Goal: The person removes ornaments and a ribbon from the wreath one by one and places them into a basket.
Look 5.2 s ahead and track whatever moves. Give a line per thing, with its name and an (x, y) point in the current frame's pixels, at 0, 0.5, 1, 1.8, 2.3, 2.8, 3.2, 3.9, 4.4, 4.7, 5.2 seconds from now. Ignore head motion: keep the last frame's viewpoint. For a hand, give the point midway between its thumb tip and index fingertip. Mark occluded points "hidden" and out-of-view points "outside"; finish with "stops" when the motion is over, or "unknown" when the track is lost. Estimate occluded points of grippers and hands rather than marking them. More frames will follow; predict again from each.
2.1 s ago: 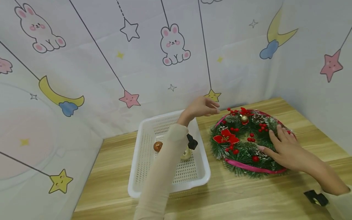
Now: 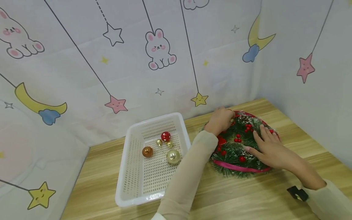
small gold ball ornament: (231, 118) (231, 117) (225, 110) (215, 108) (215, 106) (212, 106) (208, 101) (197, 109) (185, 115) (176, 120) (161, 128)
left hand: (229, 122) (229, 115) (223, 109) (213, 106) (213, 105) (209, 105) (207, 100) (195, 108) (184, 115) (174, 121) (159, 128)

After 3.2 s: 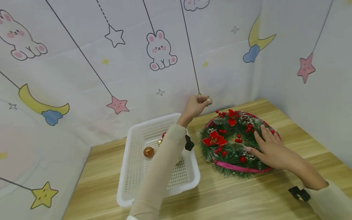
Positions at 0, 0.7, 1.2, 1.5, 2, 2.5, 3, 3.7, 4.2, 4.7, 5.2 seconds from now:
small gold ball ornament: (209, 101) (198, 109) (186, 115) (177, 120) (162, 128) (159, 135) (160, 143) (162, 154) (163, 156) stops
left hand: (207, 101) (196, 108) (185, 115) (175, 121) (160, 128) (157, 136) (158, 143) (158, 154) (159, 155) (157, 149) (166, 144)

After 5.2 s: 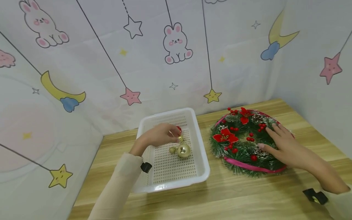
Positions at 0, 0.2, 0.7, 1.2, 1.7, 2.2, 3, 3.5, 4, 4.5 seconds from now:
pink ribbon: (250, 167) (250, 167) (250, 167) (250, 167) (250, 167) (250, 167) (299, 149) (286, 139) (278, 124) (256, 120)
left hand: (177, 138) (184, 131) (196, 120) (204, 113) (215, 106) (219, 108) (221, 116) (220, 115) (220, 114) (246, 101)
right hand: (258, 136) (263, 130) (279, 126) (283, 125) (282, 129) (287, 129) (292, 128) (283, 113) (272, 101) (248, 97)

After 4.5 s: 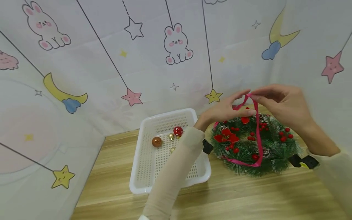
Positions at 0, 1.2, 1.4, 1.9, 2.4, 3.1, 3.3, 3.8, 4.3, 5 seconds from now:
pink ribbon: (257, 119) (218, 118) (216, 116) (214, 116) (212, 119) (209, 116) (208, 116) (202, 116) (192, 117) (163, 95)
left hand: (247, 101) (204, 108) (203, 108) (207, 107) (204, 112) (198, 114) (199, 114) (198, 107) (189, 108) (160, 81)
right hand: (249, 97) (230, 107) (225, 111) (217, 104) (213, 111) (207, 104) (206, 102) (222, 119) (243, 135) (249, 133)

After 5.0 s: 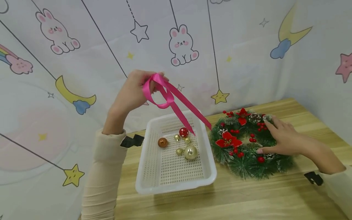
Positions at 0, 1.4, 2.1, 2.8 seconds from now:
pink ribbon: (167, 97) (145, 103) (162, 139) (172, 156)
left hand: (165, 82) (145, 89) (162, 129) (167, 154)

